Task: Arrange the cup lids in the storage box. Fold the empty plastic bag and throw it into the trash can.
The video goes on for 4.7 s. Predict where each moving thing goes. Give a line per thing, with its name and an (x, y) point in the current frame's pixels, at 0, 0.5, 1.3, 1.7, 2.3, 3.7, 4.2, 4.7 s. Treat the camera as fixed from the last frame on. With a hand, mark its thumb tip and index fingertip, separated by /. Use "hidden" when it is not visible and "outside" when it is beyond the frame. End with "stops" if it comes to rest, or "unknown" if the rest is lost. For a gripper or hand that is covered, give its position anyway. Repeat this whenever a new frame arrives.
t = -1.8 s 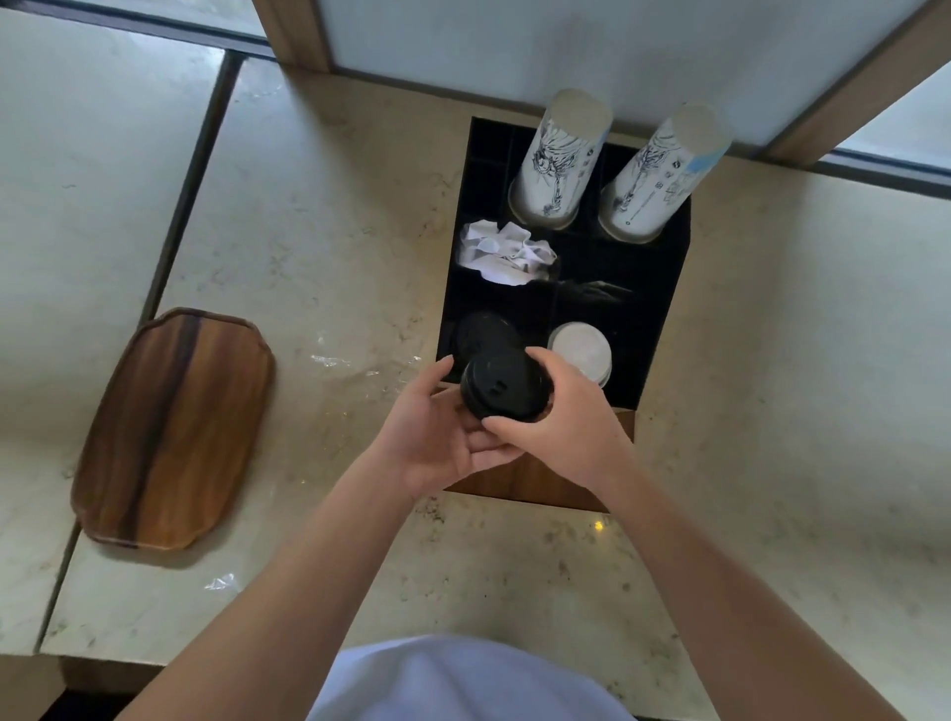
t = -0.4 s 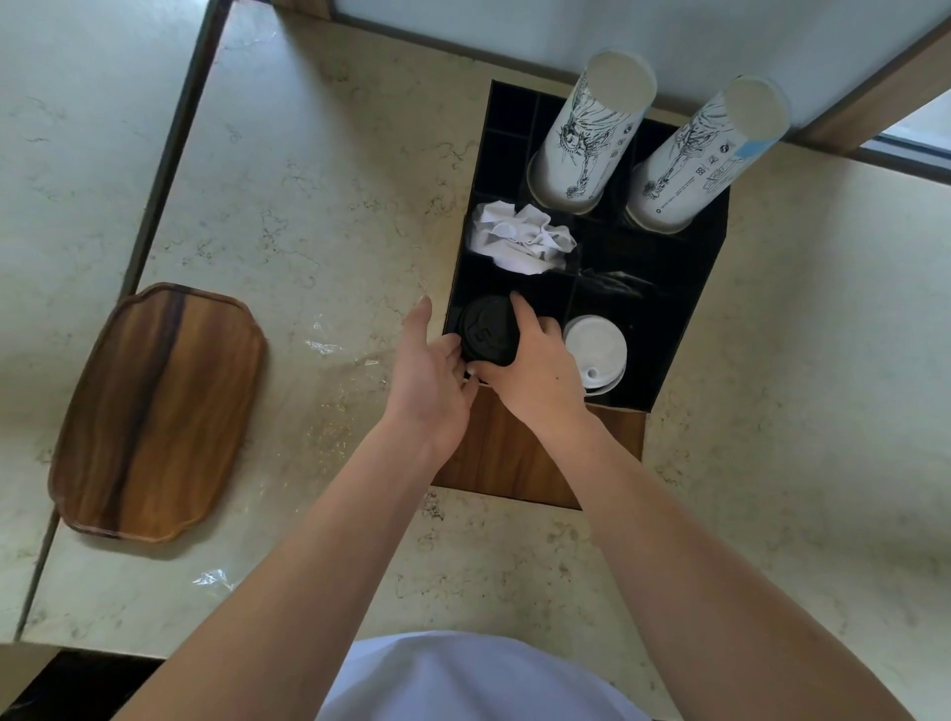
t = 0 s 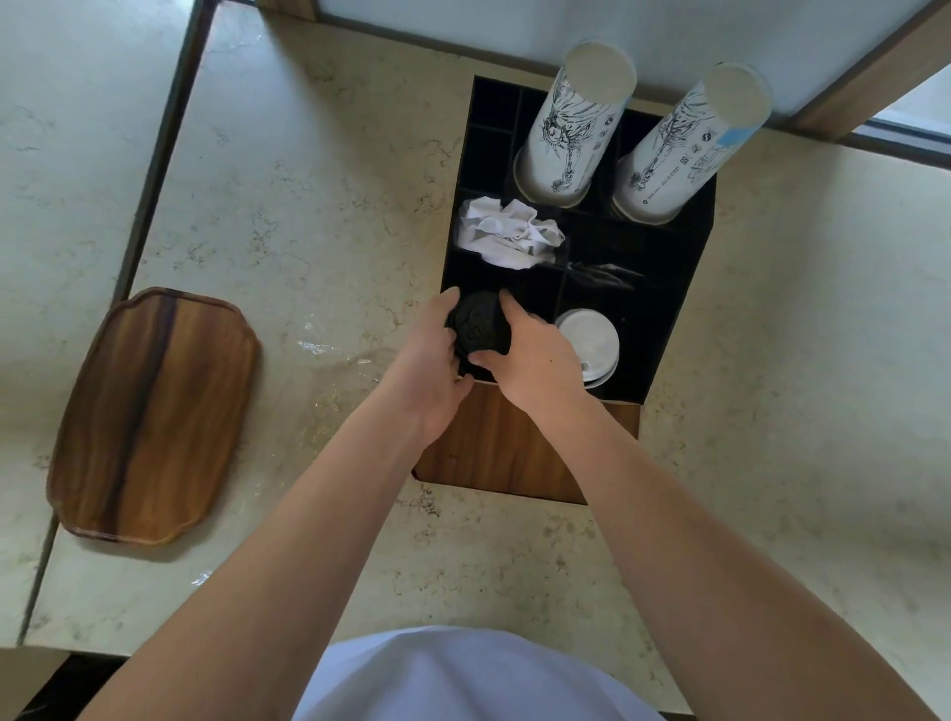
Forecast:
clear plastic bag: (305, 453) (305, 453) (332, 456) (281, 496) (431, 666) (554, 586) (512, 512) (497, 547)
left hand: (462, 292)/(481, 314) (424, 374)/(419, 355) (256, 564)/(246, 588) (189, 584)/(177, 602) outside (449, 691)/(460, 582) (490, 479)/(481, 466) (468, 518)/(463, 520)
right hand: (475, 348)/(506, 283) (469, 353)/(511, 277) (338, 528)/(346, 546) (323, 542)/(353, 469) (380, 667)/(374, 588) (597, 579)/(595, 563) (560, 543)/(564, 546) (544, 546)/(555, 552)

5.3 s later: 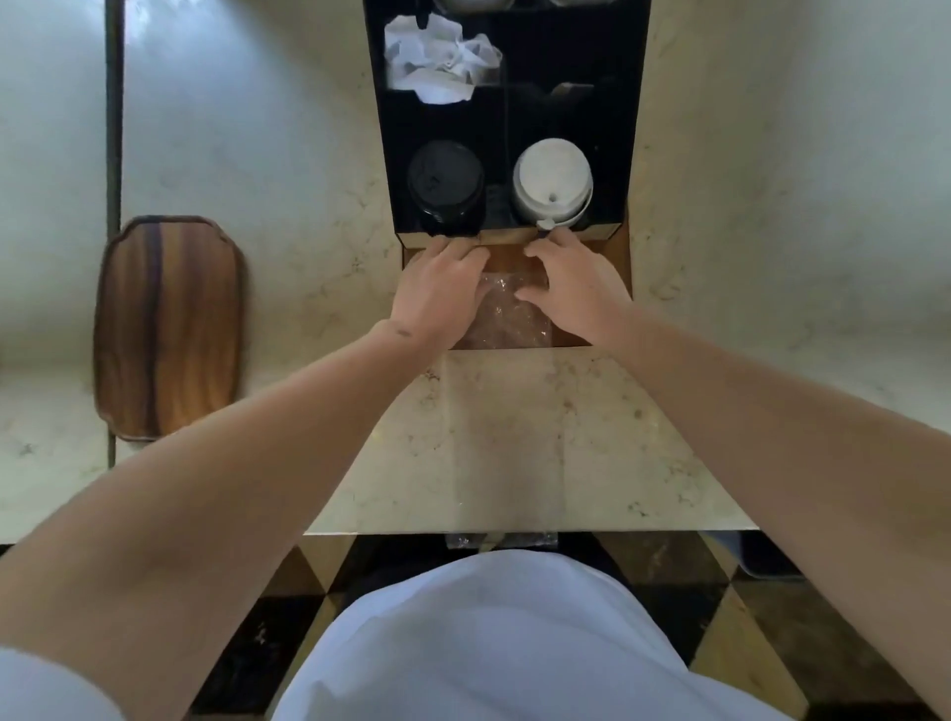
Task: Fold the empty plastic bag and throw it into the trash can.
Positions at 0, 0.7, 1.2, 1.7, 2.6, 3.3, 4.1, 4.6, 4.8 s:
left hand: (485, 278)/(480, 256) (472, 276)/(463, 279) (457, 282)/(457, 289) (441, 310)/(439, 312) (454, 312)/(451, 310) (437, 327)/(444, 325) (458, 321)/(458, 325) (445, 347)/(450, 344) (456, 352)/(452, 341)
right hand: (518, 293)/(528, 250) (528, 284)/(538, 287) (535, 284)/(539, 290) (543, 300)/(532, 289) (531, 312)/(537, 297) (562, 309)/(548, 311) (541, 324)/(542, 322) (560, 346)/(546, 340) (545, 336)/(553, 348)

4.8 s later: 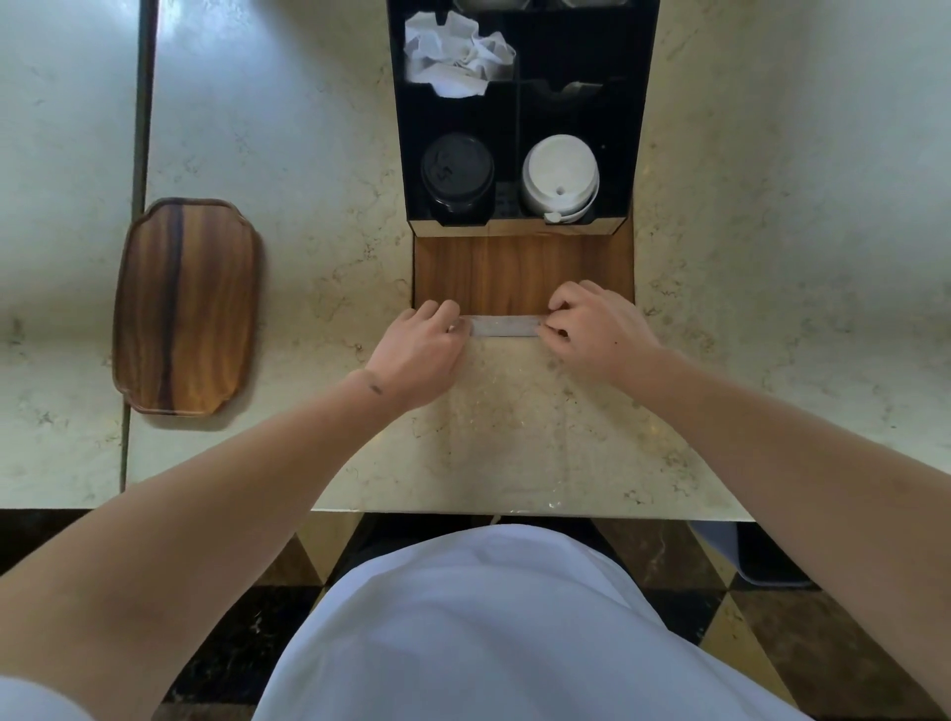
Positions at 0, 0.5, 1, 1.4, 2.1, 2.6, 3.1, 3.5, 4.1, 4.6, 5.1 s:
clear plastic bag: (505, 387) (507, 383) (510, 390) (509, 393) (510, 395) (505, 408) (507, 413) (505, 410) (507, 415) (510, 421) (506, 425)
left hand: (461, 337)/(457, 327) (462, 318)/(465, 302) (454, 335)/(459, 340) (432, 348)/(448, 353) (461, 350)/(457, 344) (445, 364)/(453, 369) (457, 386)/(452, 389) (460, 375)/(461, 351) (453, 380)/(462, 375) (445, 395)/(451, 403) (464, 416)/(456, 409)
right hand: (547, 324)/(555, 336) (541, 324)/(541, 309) (560, 331)/(556, 338) (569, 343)/(557, 347) (547, 351)/(550, 349) (550, 352)/(554, 360) (554, 379)/(556, 376) (548, 372)/(544, 364) (558, 380)/(555, 385) (565, 389)/(560, 391) (547, 399)/(549, 393)

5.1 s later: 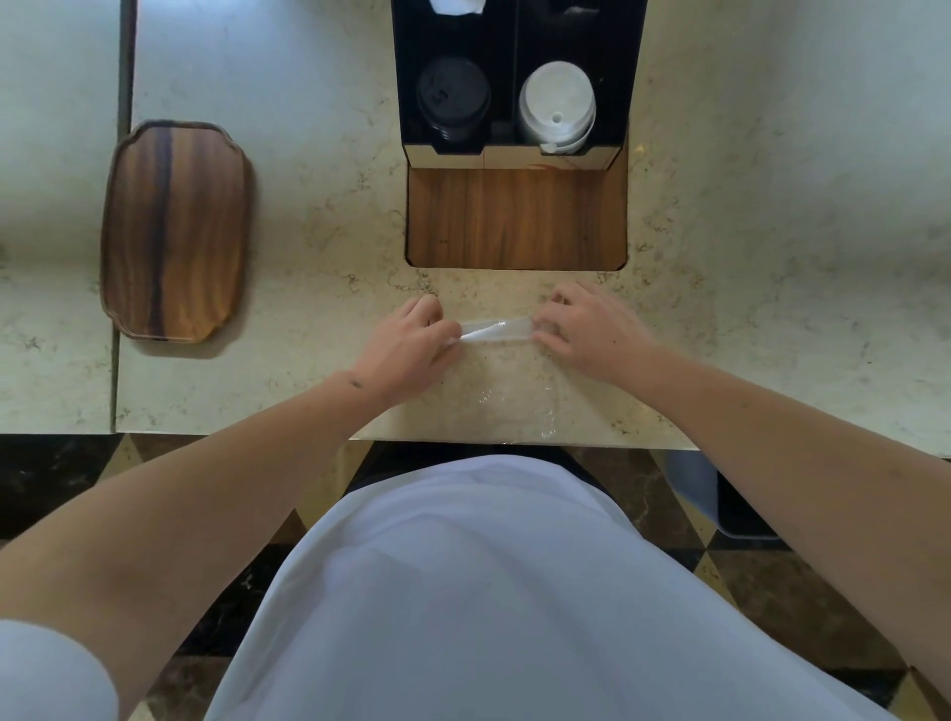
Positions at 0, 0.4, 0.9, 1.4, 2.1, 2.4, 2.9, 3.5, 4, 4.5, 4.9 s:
clear plastic bag: (498, 355) (493, 355) (496, 364) (492, 373) (493, 372) (491, 375) (494, 379) (492, 380) (492, 380) (491, 383) (489, 388)
left hand: (456, 345)/(449, 339) (466, 339)/(458, 314) (445, 346)/(448, 348) (445, 363)/(447, 362) (457, 354)/(461, 343) (449, 361)/(455, 358) (441, 374)/(456, 369) (458, 368)/(462, 341) (459, 365)/(464, 349) (448, 364)/(451, 363) (424, 380)/(446, 373)
right hand: (538, 328)/(540, 325) (501, 328)/(512, 309) (546, 331)/(538, 341) (540, 380)/(534, 347) (526, 353)/(525, 340) (531, 352)/(530, 357) (555, 365)/(543, 373) (525, 371)/(526, 354) (527, 368)/(524, 368) (529, 370)/(528, 377) (546, 385)/(540, 389)

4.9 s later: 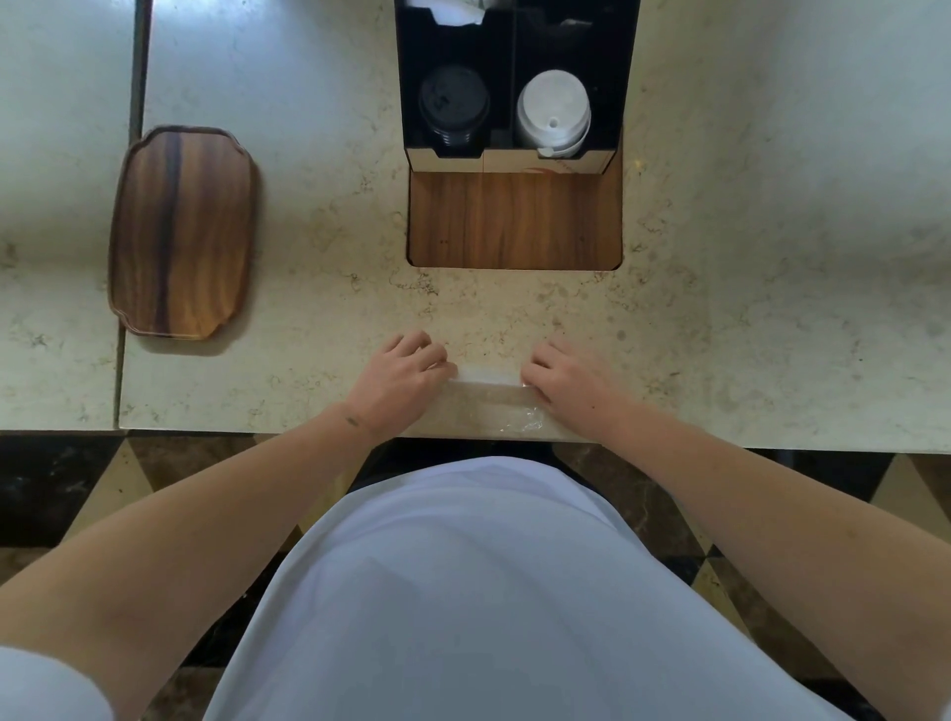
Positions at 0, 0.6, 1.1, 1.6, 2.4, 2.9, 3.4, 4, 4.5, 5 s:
clear plastic bag: (487, 385) (489, 387) (484, 384) (485, 385) (485, 399) (491, 401) (492, 387) (529, 362) (643, 381) (738, 431)
left hand: (424, 377)/(446, 370) (453, 384)/(443, 373) (462, 375)/(457, 354) (457, 370)/(457, 361) (440, 395)/(442, 397) (453, 392)/(449, 390) (457, 379)/(456, 378) (526, 362)/(527, 370) (608, 363)/(608, 366) (708, 395)/(700, 394)
right hand: (544, 382)/(538, 385) (526, 386)/(528, 386) (504, 386)/(515, 373) (511, 383)/(518, 375) (528, 393)/(534, 399) (521, 405)/(523, 394) (529, 389)/(532, 391) (523, 364)/(528, 379) (678, 390)/(669, 399) (786, 471)/(781, 460)

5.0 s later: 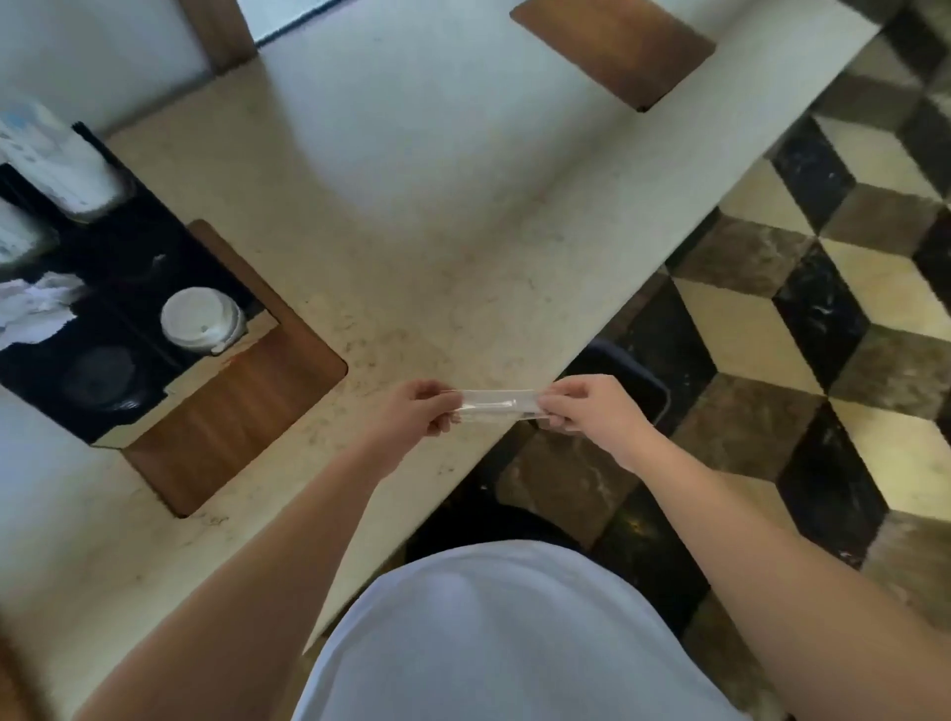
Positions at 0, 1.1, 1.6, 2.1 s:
clear plastic bag: (498, 404) (724, 358) (698, 381) (652, 377)
left hand: (459, 402)/(459, 404) (682, 306)/(669, 324) (670, 300)/(661, 259) (634, 297)/(652, 274)
right hand: (541, 402)/(537, 396) (762, 386)/(752, 387) (713, 409)/(707, 408) (668, 395)/(667, 392)

